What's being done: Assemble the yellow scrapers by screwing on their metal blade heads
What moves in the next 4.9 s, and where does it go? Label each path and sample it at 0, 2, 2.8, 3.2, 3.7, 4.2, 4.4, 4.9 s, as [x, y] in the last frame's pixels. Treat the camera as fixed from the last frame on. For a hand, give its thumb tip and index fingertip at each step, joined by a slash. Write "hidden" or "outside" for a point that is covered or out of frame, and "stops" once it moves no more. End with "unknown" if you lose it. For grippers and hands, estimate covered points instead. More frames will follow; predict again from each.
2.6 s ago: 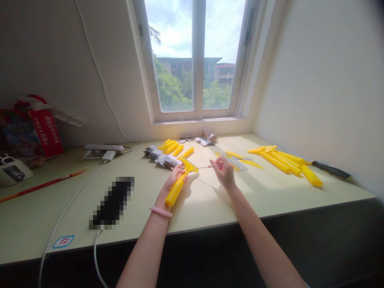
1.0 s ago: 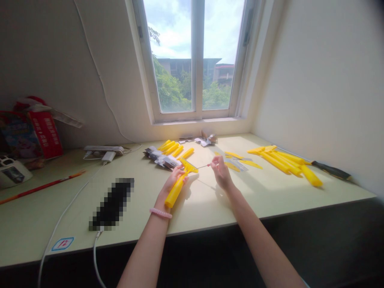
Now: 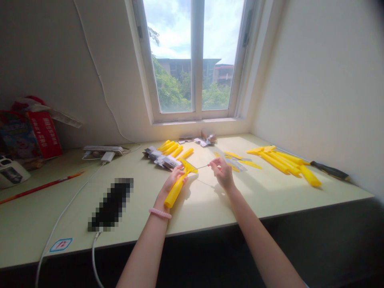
small screwdriver: [208, 165] [213, 160] [211, 169] [211, 173] stops
left hand: [186, 172]/[184, 164] [180, 169]/[177, 162] stops
right hand: [212, 162]/[213, 165] [216, 158]/[216, 159] [197, 170]/[194, 169] [191, 168]/[190, 171] [191, 171]/[188, 170] [190, 170]/[189, 170] stops

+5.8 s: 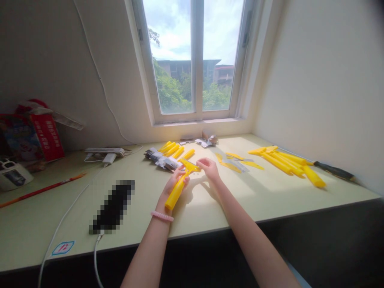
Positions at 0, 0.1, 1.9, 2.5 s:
left hand: [186, 173]/[185, 164] [187, 173]/[188, 164] [186, 172]/[188, 169] [190, 175]/[191, 170]
right hand: [197, 163]/[198, 163] [195, 163]/[196, 163] [214, 167]/[216, 169] [211, 161]/[212, 159]

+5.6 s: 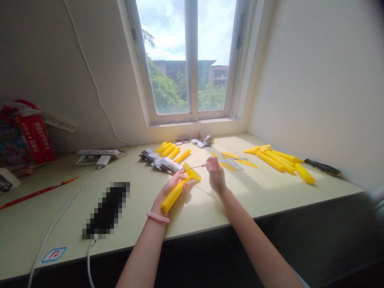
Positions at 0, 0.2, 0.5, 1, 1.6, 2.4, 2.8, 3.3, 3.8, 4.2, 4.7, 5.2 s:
yellow scraper with blade: hidden [179, 188] [179, 188] [179, 189] [179, 188] [179, 188] [179, 188] [179, 188] [179, 188] [179, 188] [178, 186] [184, 175]
small screwdriver: [205, 165] [205, 164] [205, 165] [205, 164] [204, 165] [204, 165] [204, 165] [204, 165] [205, 166] [204, 166] [212, 159] [205, 165]

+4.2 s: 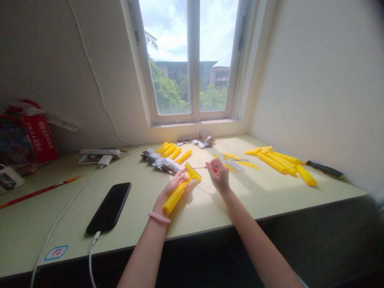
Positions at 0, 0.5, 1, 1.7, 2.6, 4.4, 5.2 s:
yellow scraper with blade: [180, 189] [179, 186] [185, 176] [191, 180] [188, 181] [209, 180] [197, 168]
small screwdriver: [206, 167] [213, 159] [205, 165] hidden [210, 170] stops
printed card blade sleeve: hidden hidden hidden hidden hidden [198, 168] [182, 166]
bunch of card blade sleeves: [205, 142] [205, 142] [205, 142] [203, 139] hidden [208, 152] [208, 152]
left hand: [189, 179]/[190, 171] [186, 175]/[185, 166] [192, 165]/[191, 157] [194, 168]/[194, 163] [191, 166]/[192, 162] [196, 177]/[196, 165] [182, 166]/[179, 157]
right hand: [207, 163]/[210, 167] [215, 160]/[212, 161] [208, 164]/[207, 163] [195, 149]/[199, 138] unknown

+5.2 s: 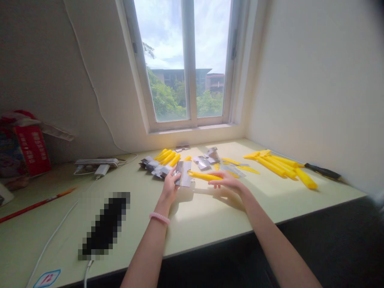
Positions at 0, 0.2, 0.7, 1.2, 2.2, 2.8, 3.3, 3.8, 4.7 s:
yellow scraper with blade: [198, 175] [198, 174] [188, 163] [179, 164] [173, 160] stops
printed card blade sleeve: [183, 174] [184, 174] [177, 172] [169, 173] [162, 165] stops
yellow scraper handle: hidden hidden hidden [267, 164] [269, 162] [207, 162] [180, 201] [183, 205] [185, 204]
left hand: [182, 173]/[179, 164] [181, 174]/[177, 162] [177, 173]/[177, 166] [167, 171]/[165, 165] [162, 167]/[159, 160] [183, 167]/[185, 164] [173, 175]/[177, 179] [183, 178]/[186, 181] [183, 179]/[187, 181]
right hand: [211, 184]/[207, 177] [213, 178]/[209, 173] [220, 168]/[215, 164] [215, 172]/[212, 174] [264, 166]/[265, 163] [218, 172]/[217, 169] [219, 171]/[215, 172] [235, 175]/[235, 175] [236, 168]/[236, 169]

